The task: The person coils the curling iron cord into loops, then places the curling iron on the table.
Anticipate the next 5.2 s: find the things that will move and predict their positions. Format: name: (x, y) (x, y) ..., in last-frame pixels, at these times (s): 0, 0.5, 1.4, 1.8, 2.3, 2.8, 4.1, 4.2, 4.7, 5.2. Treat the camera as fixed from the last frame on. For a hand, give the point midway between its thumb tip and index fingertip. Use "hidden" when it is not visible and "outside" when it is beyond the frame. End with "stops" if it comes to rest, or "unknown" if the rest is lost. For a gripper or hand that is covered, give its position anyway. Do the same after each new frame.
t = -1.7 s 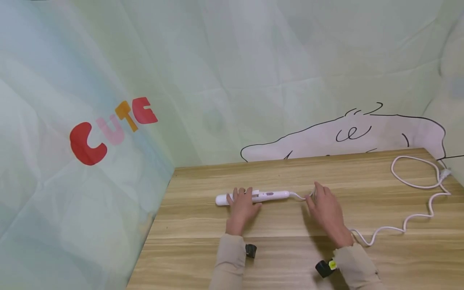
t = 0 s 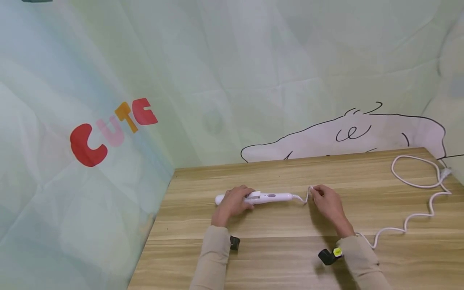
white curling iron with cord: (257, 198) (261, 201) (263, 204) (260, 197) (260, 195) (260, 194) (268, 205) (268, 204) (266, 201) (262, 195)
left hand: (246, 198) (251, 201) (251, 208) (249, 202) (248, 199) (251, 197) (253, 209) (254, 208) (253, 204) (251, 199)
right hand: (301, 188) (293, 189) (282, 190) (280, 194) (282, 203) (284, 203) (293, 193) (293, 192) (289, 190) (288, 194)

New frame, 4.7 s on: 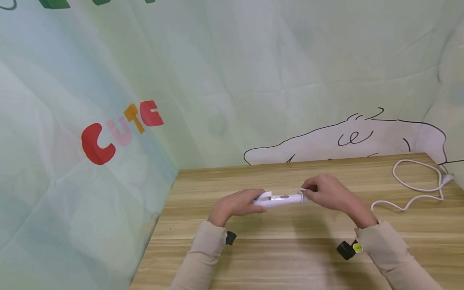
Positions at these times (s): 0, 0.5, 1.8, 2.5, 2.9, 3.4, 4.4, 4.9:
white curling iron with cord: (269, 201) (265, 196) (263, 195) (269, 203) (273, 206) (270, 203) (264, 194) (265, 193)
left hand: (257, 205) (254, 200) (253, 197) (256, 206) (258, 209) (257, 206) (252, 197) (254, 196)
right hand: (292, 191) (291, 195) (289, 204) (296, 197) (293, 195) (293, 190) (290, 204) (285, 205)

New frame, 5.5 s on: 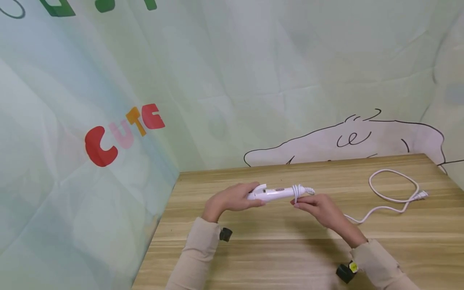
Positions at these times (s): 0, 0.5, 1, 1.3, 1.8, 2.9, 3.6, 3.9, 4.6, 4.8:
white curling iron with cord: (263, 194) (267, 198) (271, 203) (272, 204) (273, 204) (267, 190) (268, 193) (270, 197) (278, 210) (277, 209)
left hand: (254, 198) (255, 201) (258, 206) (260, 209) (263, 208) (258, 194) (258, 197) (261, 200) (268, 214) (267, 213)
right hand: (284, 204) (294, 201) (292, 192) (291, 189) (290, 188) (287, 198) (289, 204) (296, 200) (293, 191) (293, 190)

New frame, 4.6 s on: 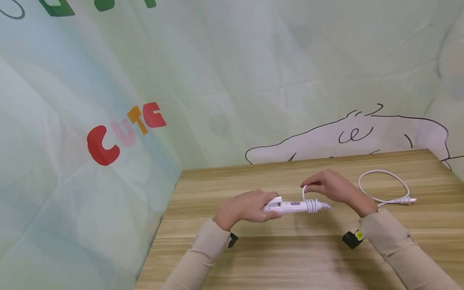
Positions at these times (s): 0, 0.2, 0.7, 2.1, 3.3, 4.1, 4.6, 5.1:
white curling iron with cord: (278, 207) (278, 206) (276, 202) (272, 192) (277, 198) (279, 203) (275, 198) (271, 194)
left hand: (268, 211) (268, 210) (266, 205) (265, 193) (268, 201) (271, 204) (267, 200) (263, 195)
right hand: (293, 188) (293, 188) (291, 191) (288, 200) (297, 191) (292, 182) (290, 186) (289, 192)

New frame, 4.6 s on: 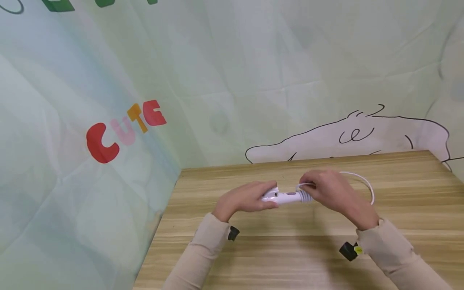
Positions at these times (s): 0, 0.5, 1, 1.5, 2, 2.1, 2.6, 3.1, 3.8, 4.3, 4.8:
white curling iron with cord: (276, 197) (272, 194) (269, 189) (269, 190) (272, 192) (272, 193) (275, 196) (276, 197) (280, 200) (277, 195) (272, 191)
left hand: (267, 199) (263, 195) (261, 191) (261, 191) (263, 194) (263, 195) (265, 198) (266, 199) (270, 202) (268, 195) (264, 192)
right hand: (291, 186) (289, 192) (285, 200) (282, 199) (283, 198) (284, 197) (286, 191) (288, 187) (290, 179) (290, 181) (290, 199)

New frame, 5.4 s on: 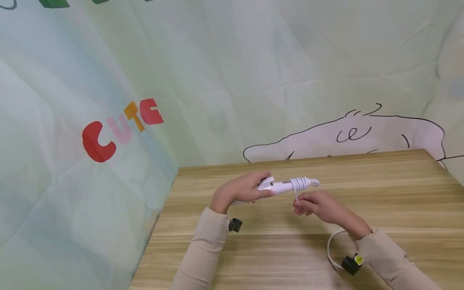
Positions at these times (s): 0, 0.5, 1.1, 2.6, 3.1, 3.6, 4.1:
white curling iron with cord: (272, 188) (274, 191) (279, 196) (281, 204) (281, 203) stops
left hand: (264, 189) (265, 192) (268, 196) (272, 204) (271, 204) stops
right hand: (285, 205) (288, 200) (292, 190) (293, 182) (295, 183) (293, 187) (288, 193)

